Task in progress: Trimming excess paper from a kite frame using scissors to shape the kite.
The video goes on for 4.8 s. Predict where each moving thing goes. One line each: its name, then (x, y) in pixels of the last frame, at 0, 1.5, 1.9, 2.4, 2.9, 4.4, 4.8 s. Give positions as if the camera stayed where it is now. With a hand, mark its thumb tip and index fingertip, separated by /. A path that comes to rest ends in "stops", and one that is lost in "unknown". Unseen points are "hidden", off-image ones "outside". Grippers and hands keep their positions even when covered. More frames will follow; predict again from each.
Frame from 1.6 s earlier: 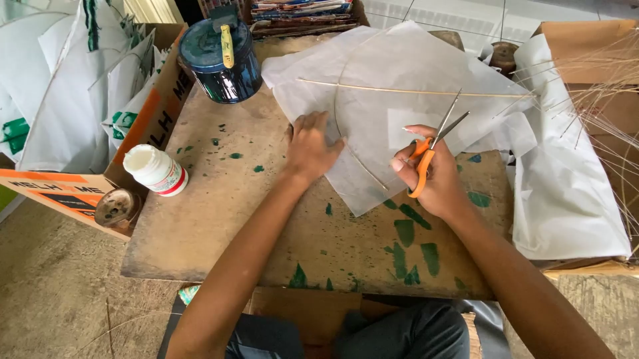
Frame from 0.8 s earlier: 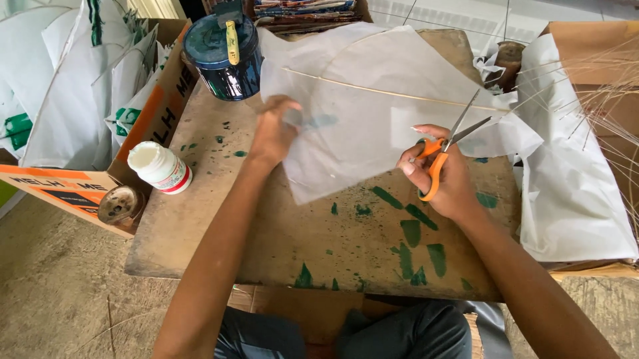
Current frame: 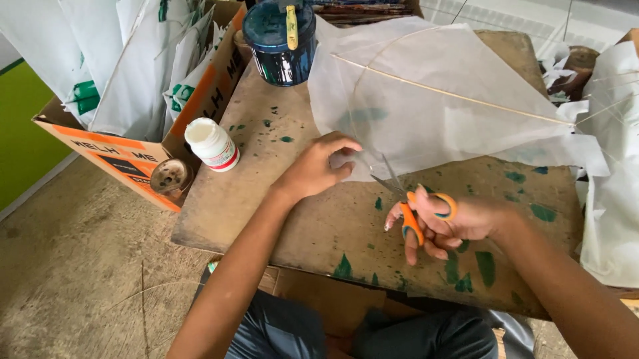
orange-handled scissors: (407, 199) (392, 204) (390, 206) (389, 206) (388, 205) (385, 202) (384, 200)
left hand: (352, 166)/(362, 150) (339, 177)/(344, 155) (339, 179)/(345, 159) (340, 181)/(347, 160) stops
right hand: (418, 184)/(390, 221) (386, 187)/(385, 238) (381, 192)/(392, 247) (380, 199)/(389, 238) (379, 195)/(387, 234) (376, 192)/(382, 232) (376, 187)/(382, 231)

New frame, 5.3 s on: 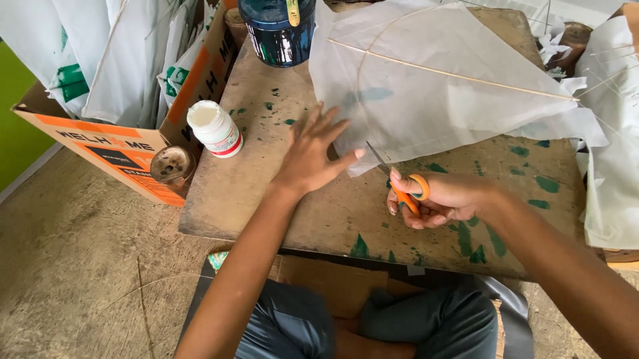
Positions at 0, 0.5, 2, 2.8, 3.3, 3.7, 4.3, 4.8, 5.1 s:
left hand: (363, 155)/(352, 125) (358, 168)/(345, 126) stops
right hand: (388, 170)/(392, 211) (390, 166)/(392, 211) (386, 166)/(393, 207) (396, 167)/(419, 229) (395, 172)/(412, 231) (397, 173)/(404, 220) (392, 170)/(403, 223) (393, 169)/(408, 216) (388, 162)/(411, 224)

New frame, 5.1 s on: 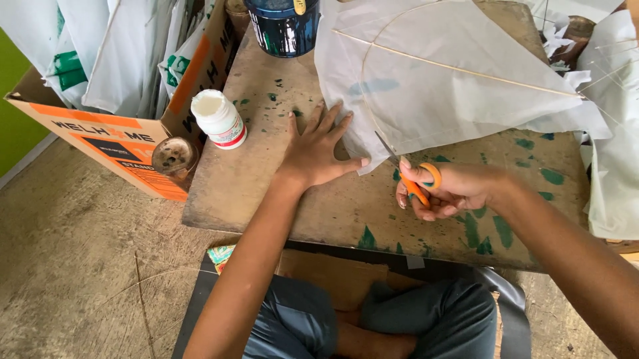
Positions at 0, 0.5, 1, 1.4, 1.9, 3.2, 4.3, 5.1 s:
orange-handled scissors: (404, 172) (405, 170) (401, 167) (401, 168) (400, 165) (398, 167) (411, 195) (405, 189)
white paper kite with bamboo frame: (421, 68) (421, 68) (421, 67) (419, 70) (419, 69) (421, 69) (425, 82) (422, 80)
right hand: (396, 153)/(418, 215) (398, 159)/(404, 204) (396, 151)/(403, 204) (394, 157)/(402, 203) (397, 149)/(398, 194) (393, 153)/(404, 204) (407, 181)/(414, 232) (398, 178)/(408, 226)

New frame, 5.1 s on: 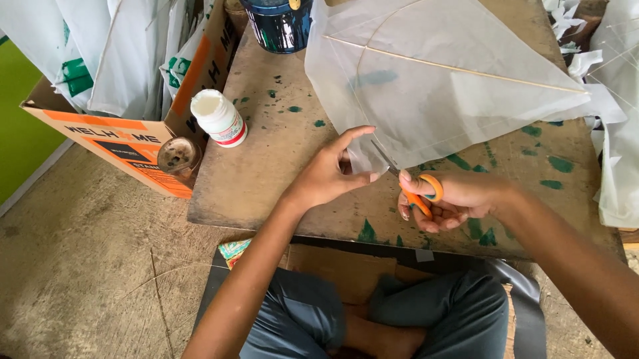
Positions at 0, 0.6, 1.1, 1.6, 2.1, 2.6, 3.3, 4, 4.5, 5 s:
left hand: (373, 178)/(374, 128) (377, 175)/(353, 127) (380, 180)/(353, 126) (374, 182)/(352, 128) (370, 169)/(355, 125) (368, 165)/(358, 125) (376, 182)/(358, 129) stops
right hand: (397, 171)/(409, 219) (396, 167)/(425, 227) (398, 177)/(413, 222) (389, 181)/(405, 223) (396, 177)/(411, 220) (410, 175)/(417, 220) (410, 177)/(418, 220) (406, 174)/(416, 219) (405, 169)/(414, 215) (409, 180)/(421, 218)

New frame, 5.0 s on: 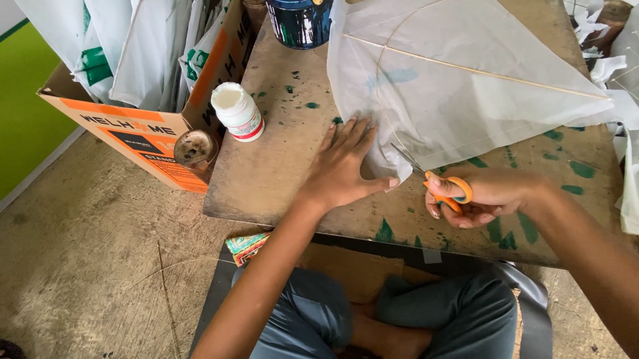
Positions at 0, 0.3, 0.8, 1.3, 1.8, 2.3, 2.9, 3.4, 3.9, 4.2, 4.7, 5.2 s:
orange-handled scissors: (429, 181) (435, 182) (430, 180) (428, 178) (428, 177) (479, 190) (564, 123) (536, 91) (511, 102) (512, 107) (501, 102) (501, 109)
white paper kite with bamboo frame: (439, 71) (440, 69) (439, 70) (439, 69) (439, 70) (439, 70) (449, 73) (458, 65) (463, 61) stops
left hand: (397, 182)/(375, 126) (397, 182)/(375, 126) (397, 183)/(375, 126) (398, 183)/(375, 125) (397, 186)/(374, 128) (392, 166)/(380, 127) (408, 164)/(410, 139) (429, 148)/(431, 133) (431, 136)/(432, 124) (426, 140)/(432, 128) stops
right hand: (429, 180)/(439, 219) (436, 175)/(443, 224) (430, 181)/(440, 220) (427, 178)/(441, 218) (420, 174)/(438, 216) (485, 185)/(452, 217) (542, 157)/(510, 102) (481, 133)/(528, 60) (480, 140)/(552, 67) (507, 147)/(559, 68) (515, 131)/(542, 81) (523, 131)/(538, 81)

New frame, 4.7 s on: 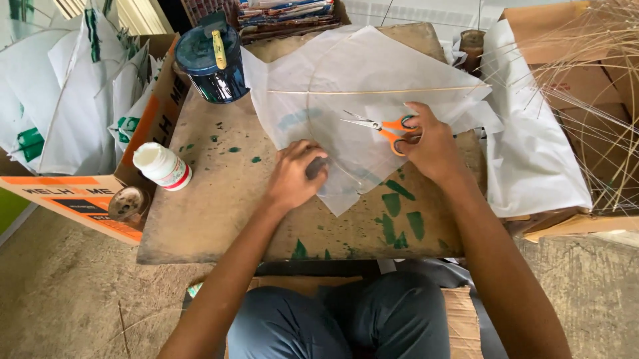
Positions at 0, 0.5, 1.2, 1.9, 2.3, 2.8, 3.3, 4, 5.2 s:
orange-handled scissors: (382, 128) (384, 133) (387, 129) (385, 159) (390, 122) (381, 137) (377, 140) (386, 125) (401, 199)
left hand: (323, 169)/(326, 159) (324, 169)/(327, 158) (319, 164)/(324, 156) (319, 170)/(326, 151) (339, 180)/(338, 157) (339, 184)/(338, 159) (339, 185)/(337, 157) (338, 185)/(335, 160) (344, 205)/(338, 189)
right hand: (399, 149)/(407, 108) (404, 149)/(405, 108) (418, 130)/(413, 92) (413, 141)/(410, 104) (419, 117)/(426, 90) (410, 141)/(394, 108) (399, 152)/(393, 123) (413, 132)/(405, 113) (403, 195)/(401, 230)

